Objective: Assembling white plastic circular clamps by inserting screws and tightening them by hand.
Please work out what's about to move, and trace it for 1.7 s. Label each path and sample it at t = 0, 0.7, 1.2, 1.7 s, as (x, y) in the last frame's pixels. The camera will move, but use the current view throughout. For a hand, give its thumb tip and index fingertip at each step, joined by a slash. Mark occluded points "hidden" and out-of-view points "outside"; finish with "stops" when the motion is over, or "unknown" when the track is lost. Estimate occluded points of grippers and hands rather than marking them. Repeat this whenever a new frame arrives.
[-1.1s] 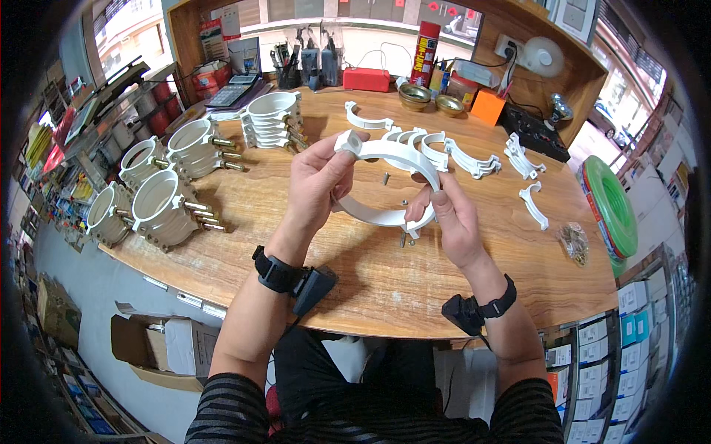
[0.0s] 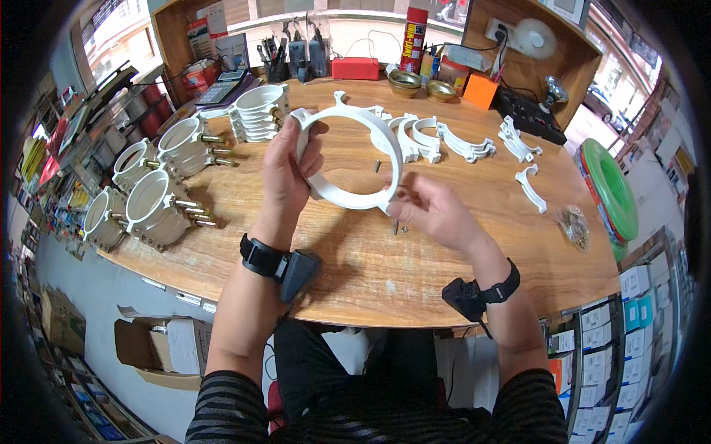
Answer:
white plastic circular clamp: (349, 158) (352, 175) (372, 175) (371, 177)
left hand: (289, 119)/(317, 116) (299, 123)/(330, 120) (345, 144)/(355, 129) (348, 147)/(358, 133)
right hand: (390, 205)/(389, 194) (385, 244)/(372, 220) (406, 189)/(412, 145) (405, 188)/(405, 149)

